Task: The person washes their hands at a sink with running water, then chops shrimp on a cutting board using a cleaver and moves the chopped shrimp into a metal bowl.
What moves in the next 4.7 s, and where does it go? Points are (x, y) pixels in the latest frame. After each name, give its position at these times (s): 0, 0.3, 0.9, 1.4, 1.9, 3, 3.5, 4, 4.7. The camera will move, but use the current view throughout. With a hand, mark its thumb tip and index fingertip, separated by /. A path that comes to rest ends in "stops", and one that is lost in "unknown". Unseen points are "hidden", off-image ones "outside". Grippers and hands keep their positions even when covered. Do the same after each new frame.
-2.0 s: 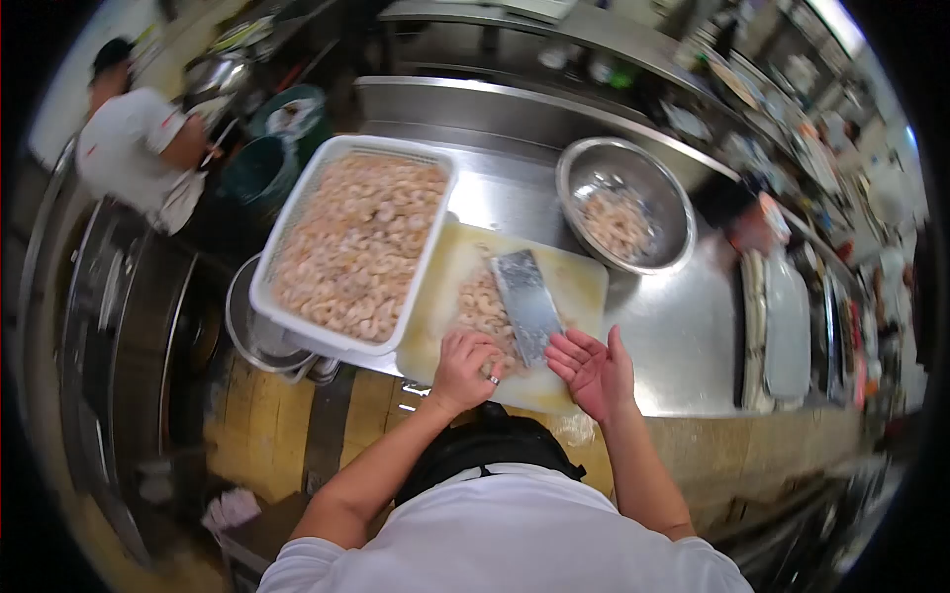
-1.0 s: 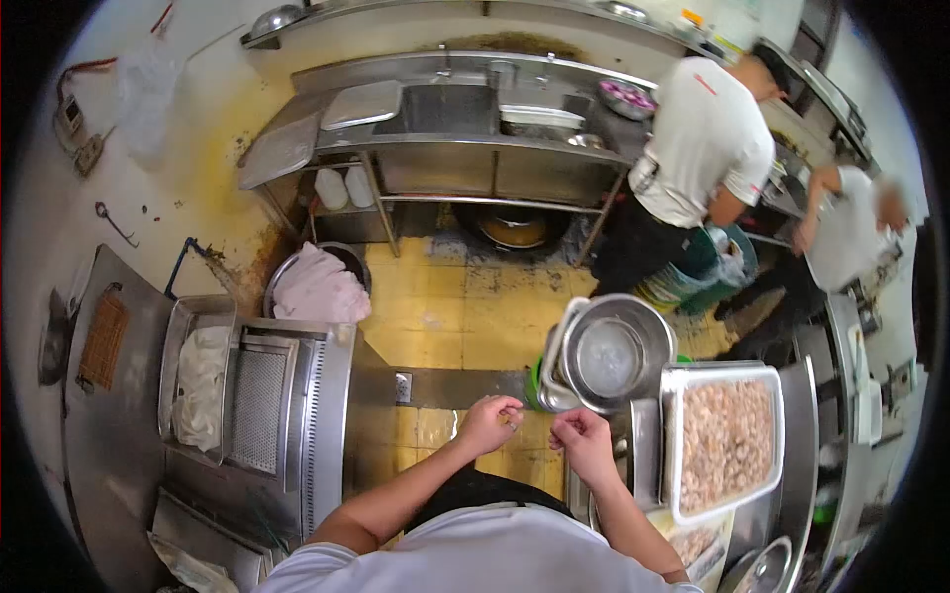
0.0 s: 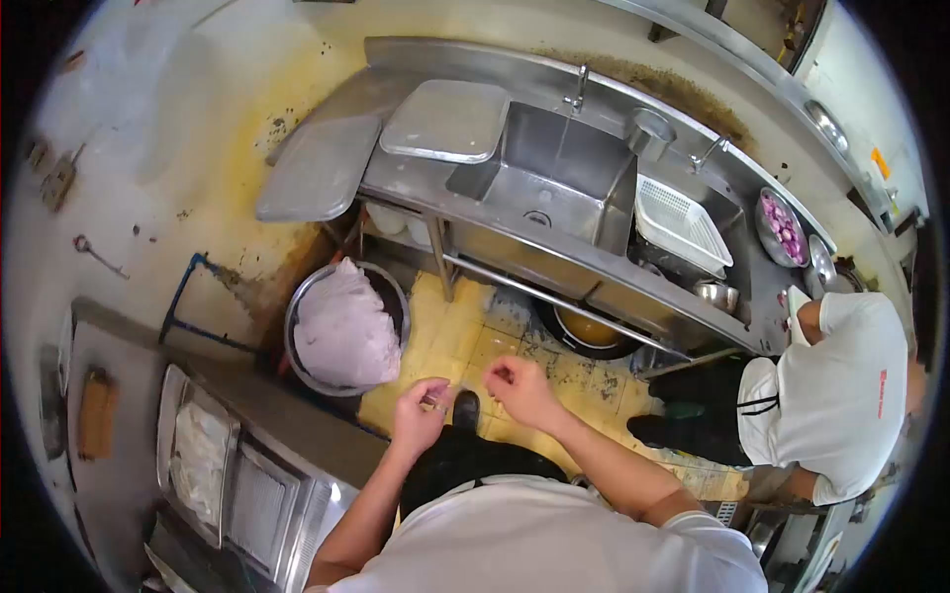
left hand: (450, 397)/(446, 390) (475, 279)/(472, 271) (504, 195)/(499, 195) (517, 184)/(513, 184) (522, 185)/(518, 182) (505, 193)/(501, 191) (486, 215)/(482, 212) (418, 349)/(416, 340) (456, 511)/(456, 500)
right hand: (485, 384)/(485, 382) (519, 240)/(520, 242) (560, 109)/(560, 112) (566, 87)/(566, 89) (560, 101)/(560, 105) (533, 117)/(552, 106) (534, 135)/(536, 137) (443, 318)/(447, 312) (477, 519)/(481, 506)

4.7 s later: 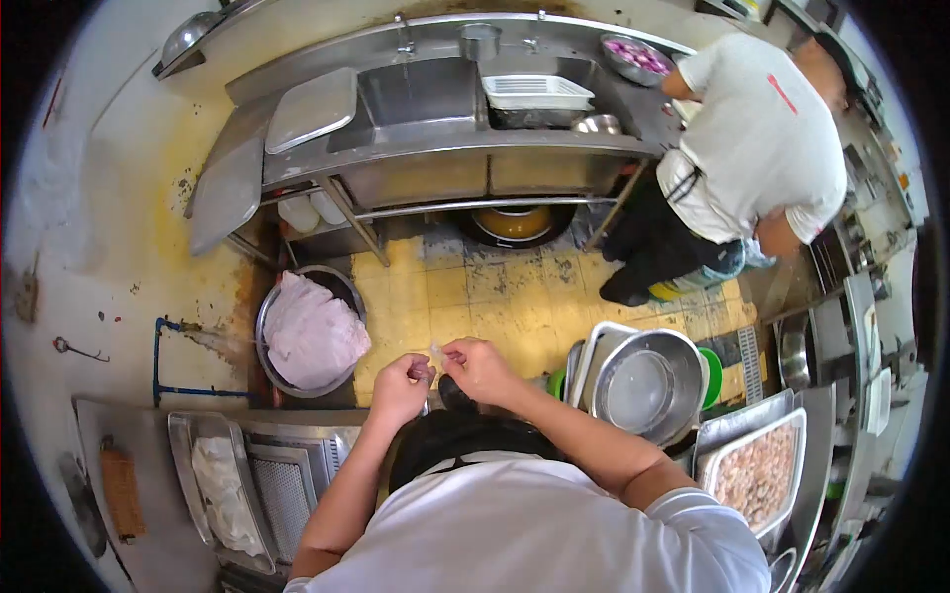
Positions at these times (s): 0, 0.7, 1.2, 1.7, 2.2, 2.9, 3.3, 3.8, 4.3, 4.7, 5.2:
steel cleaver with wooden handle: hidden outside outside outside outside outside outside outside outside outside (724, 589)
left hand: (427, 372)/(424, 363) (460, 487)/(468, 470) (523, 553)/(523, 539) outside outside outside outside/(710, 589) (723, 565)/(737, 553) outside/(714, 592) (728, 569)/(732, 564) (717, 581)/(719, 576)
right hand: (445, 363)/(446, 354) (494, 491)/(495, 484) (535, 564)/(539, 557) outside outside outside outside outside outside outside outside

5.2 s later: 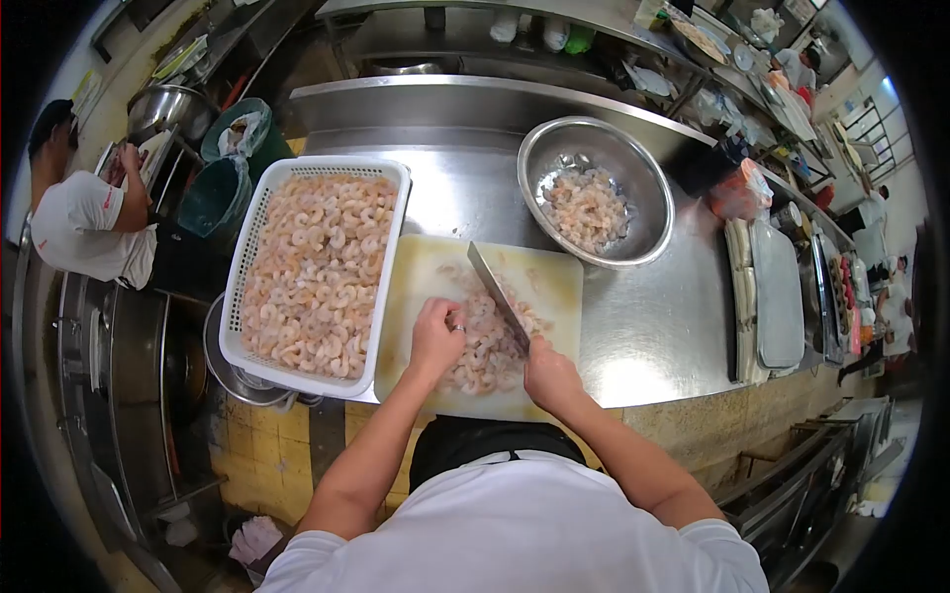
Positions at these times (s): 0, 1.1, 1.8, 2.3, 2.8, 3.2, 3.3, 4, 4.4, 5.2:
steel cleaver with wooden handle: (499, 296) (490, 307) (509, 306) (513, 303) (531, 310) (530, 306) (525, 302) (484, 307) (477, 309) (487, 334)
left hand: (461, 318)/(457, 310) (433, 317)/(431, 309) (446, 285)/(445, 273) (458, 287)/(454, 271) (461, 297)/(460, 290) (485, 335)/(483, 323) (474, 335)/(470, 318) (451, 352)/(436, 328) (451, 350)/(439, 325) (461, 363)/(446, 339)
right hand: (533, 360)/(540, 353) (532, 369)/(533, 357) (546, 372)/(551, 360) (541, 369)/(548, 358) (553, 372)/(560, 385) (551, 365)/(560, 377) (549, 371)/(557, 384) (511, 375)/(523, 388) (498, 378)/(511, 391) (513, 391)/(524, 402)

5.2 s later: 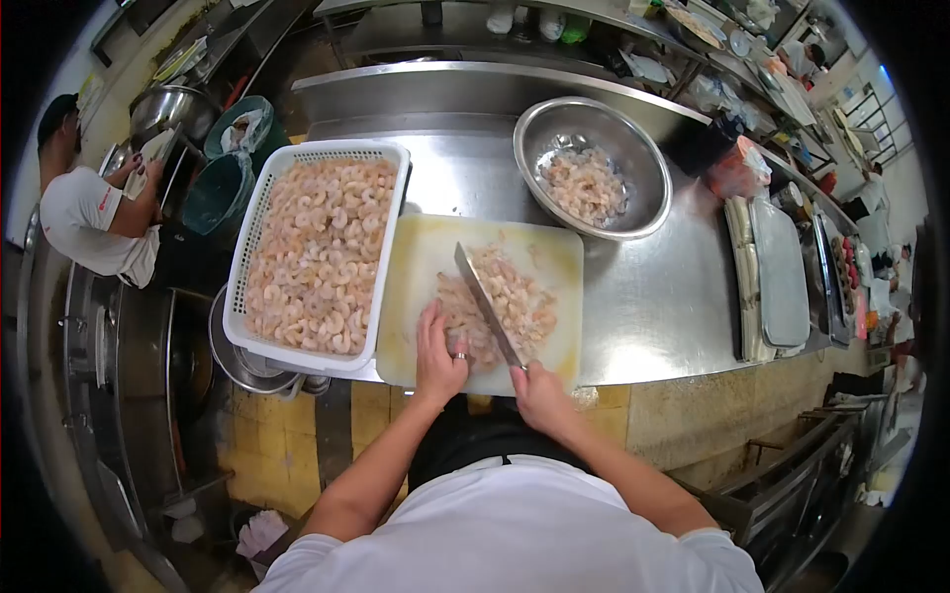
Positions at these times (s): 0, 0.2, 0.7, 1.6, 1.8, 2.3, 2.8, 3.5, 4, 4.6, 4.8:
steel cleaver with wooden handle: (487, 305) (487, 286) (515, 278) (469, 280) (471, 303) (457, 280) (515, 286) (507, 288) (479, 287) (470, 281) (463, 289)
left hand: (462, 336)/(447, 312) (465, 342)/(445, 316) (458, 337)/(441, 315) (448, 326)/(430, 299) (441, 332)/(421, 302) (455, 346)/(432, 308) (485, 367)/(458, 314) (470, 346)/(436, 302) (455, 326)/(422, 292) (451, 327)/(429, 295) (448, 328)/(429, 298)
right hand: (514, 362)/(527, 374) (515, 347)/(527, 358) (550, 346)/(563, 356) (499, 347)/(514, 360) (497, 363)/(511, 373) (480, 344)/(493, 353) (531, 361)/(540, 380) (521, 354)/(529, 369) (497, 359)/(512, 372) (491, 347)/(504, 360) (483, 356)/(497, 369)

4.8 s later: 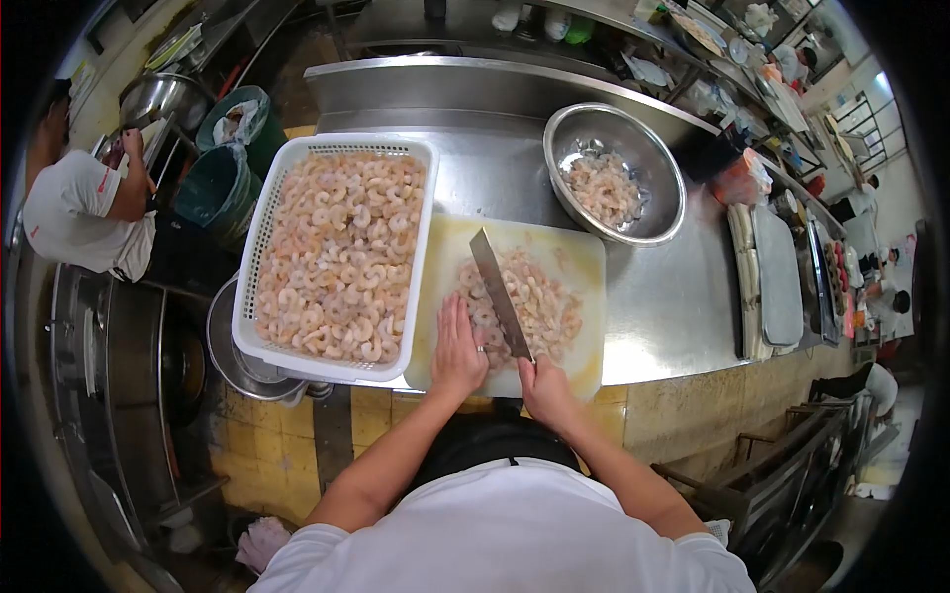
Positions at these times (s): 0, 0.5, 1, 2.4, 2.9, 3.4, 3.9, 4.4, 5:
steel cleaver with wooden handle: (499, 294) (507, 284) (517, 283) (513, 286) (511, 278) (505, 287) (531, 288) (525, 285) (507, 285)
right hand: (522, 361)/(532, 373) (534, 353)/(545, 367) (541, 343)/(552, 352) (541, 346)/(555, 356) (537, 350)/(549, 362) (529, 349)/(542, 359) (552, 356)/(560, 369) (544, 360)/(551, 376) (528, 348)/(540, 358)

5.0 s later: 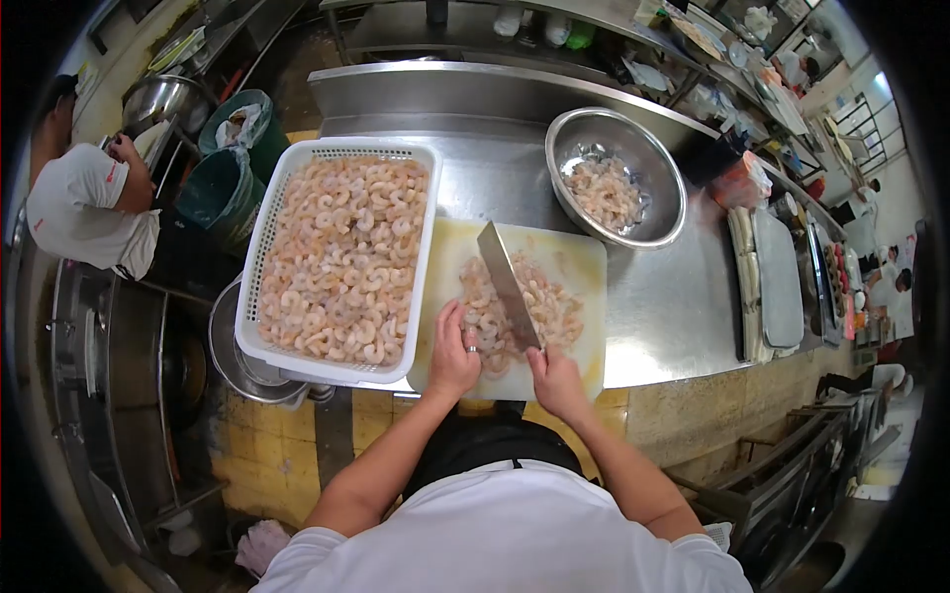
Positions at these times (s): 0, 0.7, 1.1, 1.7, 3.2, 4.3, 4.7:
steel cleaver with wooden handle: (509, 288) (533, 286) (531, 288) (520, 295) (507, 293) (535, 302) (533, 302)
left hand: (471, 335)/(459, 308) (517, 336)/(502, 305) (483, 324)/(466, 297) (503, 360)/(477, 318) (504, 370)/(472, 324) (505, 381)/(494, 344) (506, 363)/(497, 332)
right hand: (530, 351)/(542, 361) (562, 343)/(573, 353) (555, 362)/(563, 374) (545, 364)/(558, 374) (533, 359)/(545, 368) (558, 373)/(568, 380) (557, 367)/(565, 371)

